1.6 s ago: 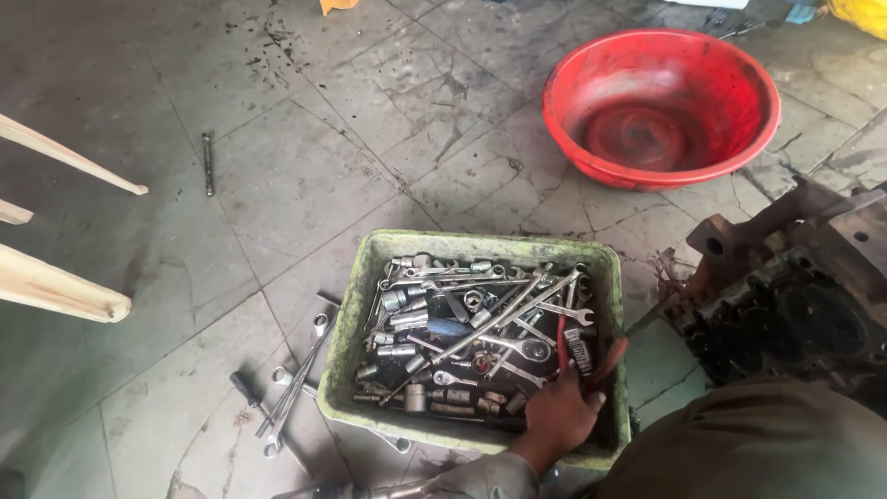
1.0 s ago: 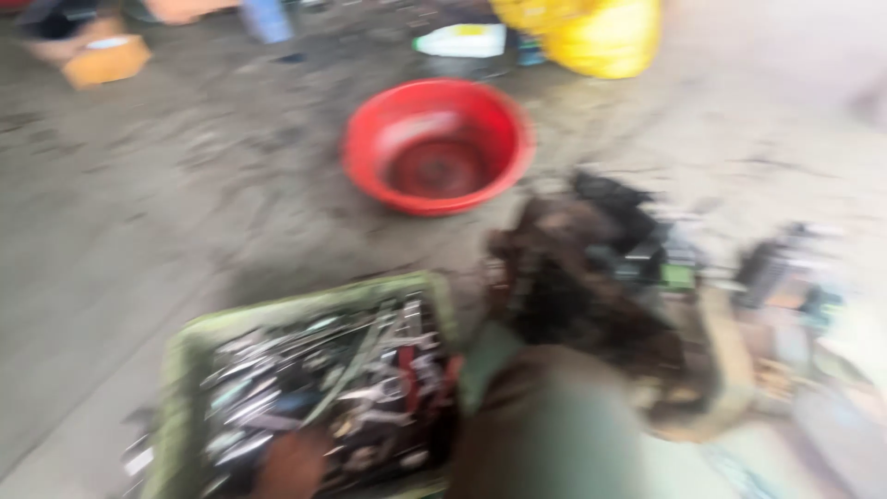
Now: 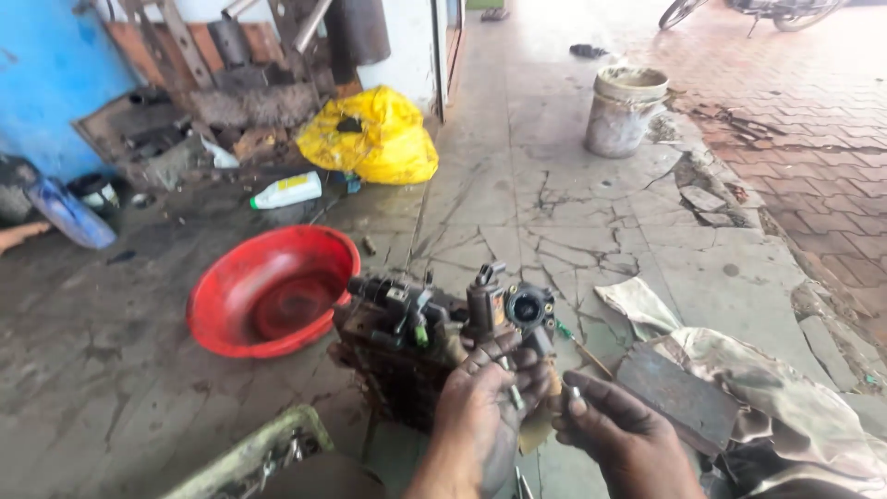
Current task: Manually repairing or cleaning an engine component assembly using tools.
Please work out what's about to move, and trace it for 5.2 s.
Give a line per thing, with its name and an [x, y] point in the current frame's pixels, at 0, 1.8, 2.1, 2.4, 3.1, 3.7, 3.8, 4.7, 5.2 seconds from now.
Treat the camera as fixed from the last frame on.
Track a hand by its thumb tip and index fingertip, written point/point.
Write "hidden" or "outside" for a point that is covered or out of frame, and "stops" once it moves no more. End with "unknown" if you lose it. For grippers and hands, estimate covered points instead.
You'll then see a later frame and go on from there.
ratchet wrench with black grip: hidden hidden hidden hidden [613, 474] [644, 497] [650, 497] [665, 425] [639, 417]
short chrome extension bar with socket: [511, 387] [566, 354] [569, 365] [571, 375] [577, 398] [595, 411] [601, 410] [611, 413] [616, 422]
left hand: [515, 372]/[520, 354] [561, 344]/[550, 311] [573, 387]/[566, 366] [631, 471]/[639, 444] [587, 412]/[579, 386] [601, 424]/[596, 408] [603, 423]/[599, 406] [619, 429]/[612, 415] [615, 423]/[609, 406]
right hand: [576, 406]/[567, 384] [584, 430]/[580, 449] unknown

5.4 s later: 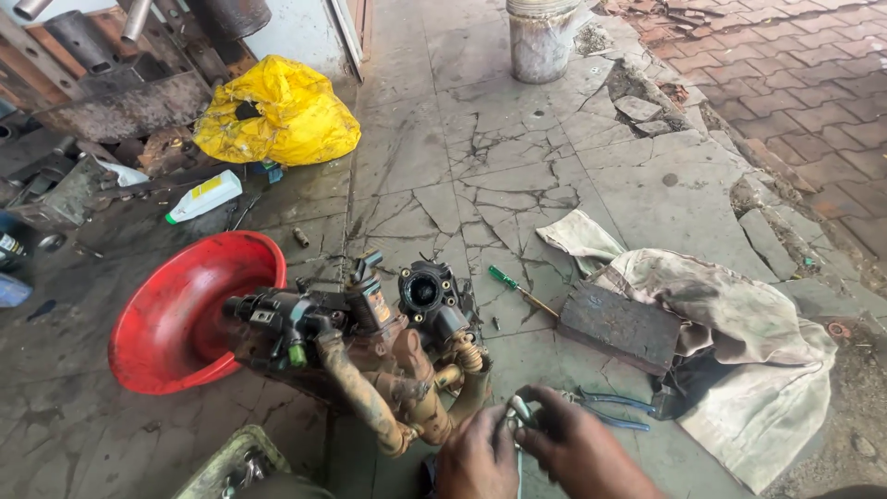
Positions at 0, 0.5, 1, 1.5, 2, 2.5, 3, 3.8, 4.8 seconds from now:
ratchet wrench with black grip: [528, 414] [550, 344] [522, 325] [525, 328] [538, 355] [530, 338] [522, 355] [548, 370] [511, 365]
short chrome extension bar with socket: [509, 420] [508, 347] [490, 336] [494, 339] [501, 340] hidden hidden hidden [484, 371]
left hand: [505, 423]/[504, 403] [516, 451]/[506, 411] [526, 465]/[521, 438] [540, 450]/[536, 428] [513, 305]/[502, 296] [502, 343]/[498, 327] [494, 346]/[495, 336] [500, 350]/[503, 330] [495, 412]/[436, 387]
right hand: [516, 429]/[518, 395] [536, 336]/[532, 340] [515, 323]/[511, 323] [516, 325]/[516, 322] [510, 316]/[515, 337] [522, 354]/[513, 342] [516, 365]/[513, 340] [544, 354]/[514, 338] [511, 376]/[491, 366]

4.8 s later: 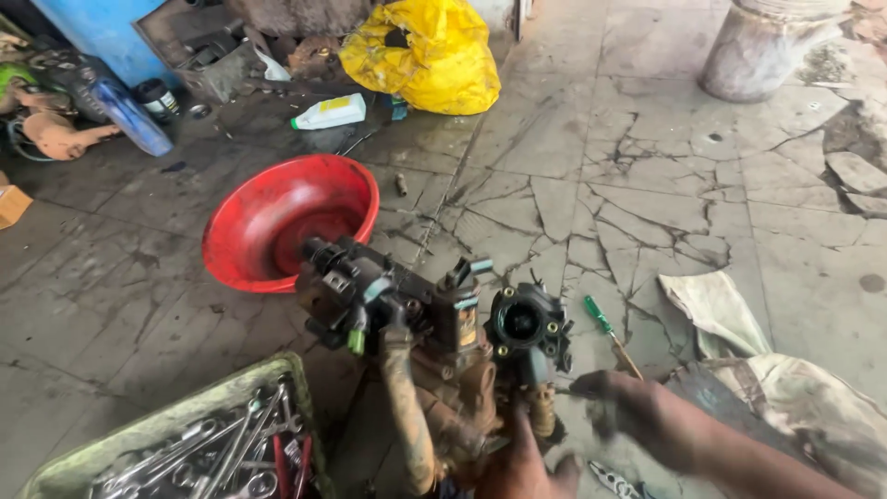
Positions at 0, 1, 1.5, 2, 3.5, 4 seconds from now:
ratchet wrench with black grip: [603, 402] [597, 399] [618, 471] outside [638, 453] [608, 430]
short chrome extension bar with socket: [565, 392] hidden hidden outside hidden [571, 382]
left hand: [561, 443]/[503, 382] [570, 426]/[533, 396] [592, 492]/[559, 455] [620, 498]/[612, 489] [622, 425]/[628, 388] [595, 443]/[548, 402]
right hand: [598, 415]/[575, 391] [597, 437]/[575, 411] [615, 475]/[606, 464] outside/[640, 475] [618, 393]/[592, 385] [589, 400]/[575, 388]

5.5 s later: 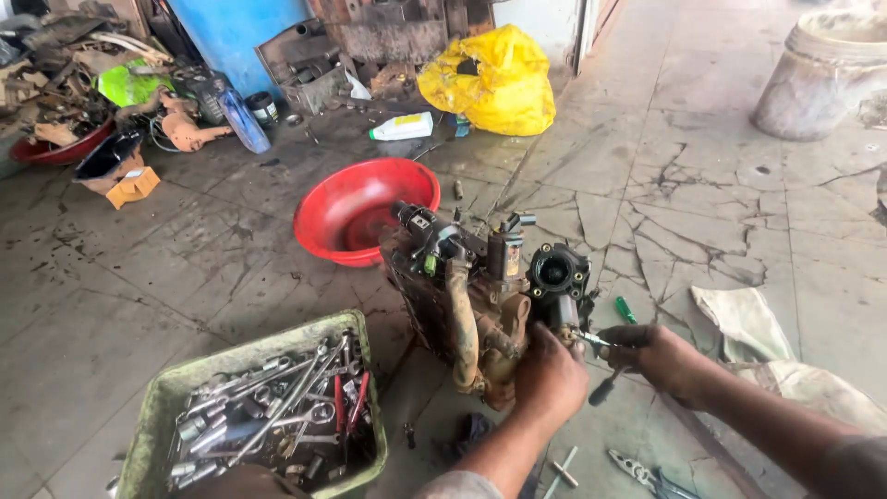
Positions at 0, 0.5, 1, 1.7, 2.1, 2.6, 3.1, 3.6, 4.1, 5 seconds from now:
ratchet wrench with black grip: [611, 373] [609, 389] [620, 456] [627, 385] [644, 376] [639, 368] [636, 376] [635, 360] [625, 330] [645, 365]
short chrome extension bar with socket: [589, 338] [585, 358] [585, 348] [585, 335] [583, 327] [585, 327] [590, 333] [615, 323] stops
left hand: [581, 344]/[536, 323] [577, 351]/[531, 320] [595, 317]/[594, 314] [569, 351]/[541, 324] [574, 360]/[553, 339] [578, 347]/[543, 325] [619, 359]/[610, 330] [600, 334]/[603, 305] [590, 332]/[591, 306] [587, 334]/[586, 309]
right hand: [605, 352]/[599, 340] [598, 370]/[595, 375] [599, 411]/[590, 400] [594, 337]/[587, 336] [596, 324]/[590, 329] [598, 316]/[595, 316] [621, 344]/[607, 341] [628, 336]/[614, 336] [619, 327]/[608, 336] [628, 319]/[611, 338]

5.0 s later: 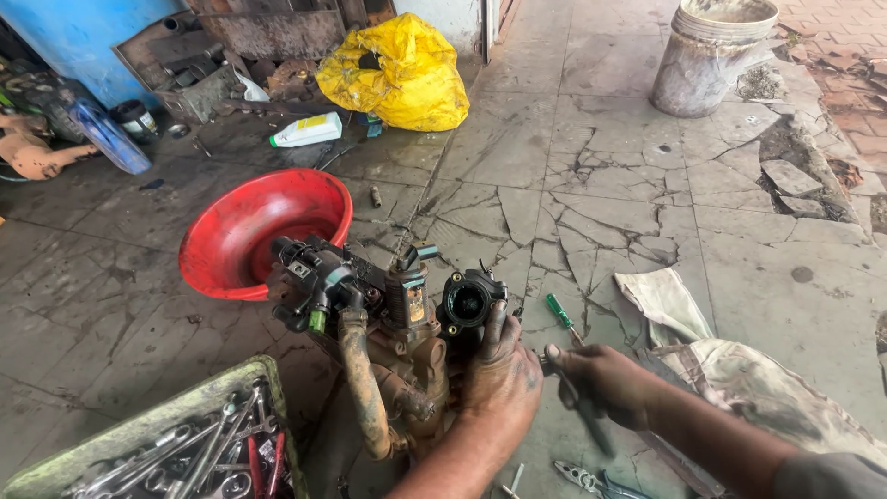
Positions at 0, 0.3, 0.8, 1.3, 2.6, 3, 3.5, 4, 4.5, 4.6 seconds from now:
ratchet wrench with black grip: [579, 402] [563, 363] [567, 398] [569, 407] [561, 379] [564, 377] [570, 395] [574, 394] [591, 392] [592, 400]
short chrome extension bar with socket: [543, 362] [545, 360] [543, 356] [519, 369] [528, 368] [530, 368] [526, 366] [531, 357] stops
left hand: [517, 377]/[514, 347] [520, 370]/[514, 339] [524, 368]/[514, 341] [570, 414]/[559, 396] [522, 367]/[539, 352] [524, 367]/[542, 355] [522, 368]/[535, 354] [514, 377]/[496, 380] [492, 370]/[486, 381] [493, 374]/[485, 376]
right hand: [557, 354]/[544, 373] [549, 376]/[535, 349] [554, 357]/[547, 363] [551, 364]/[544, 369] [550, 380]/[548, 363] [551, 387]/[545, 371] [563, 366]/[550, 377] [550, 362]/[552, 344] [544, 366]/[552, 345] [541, 376]/[541, 338]

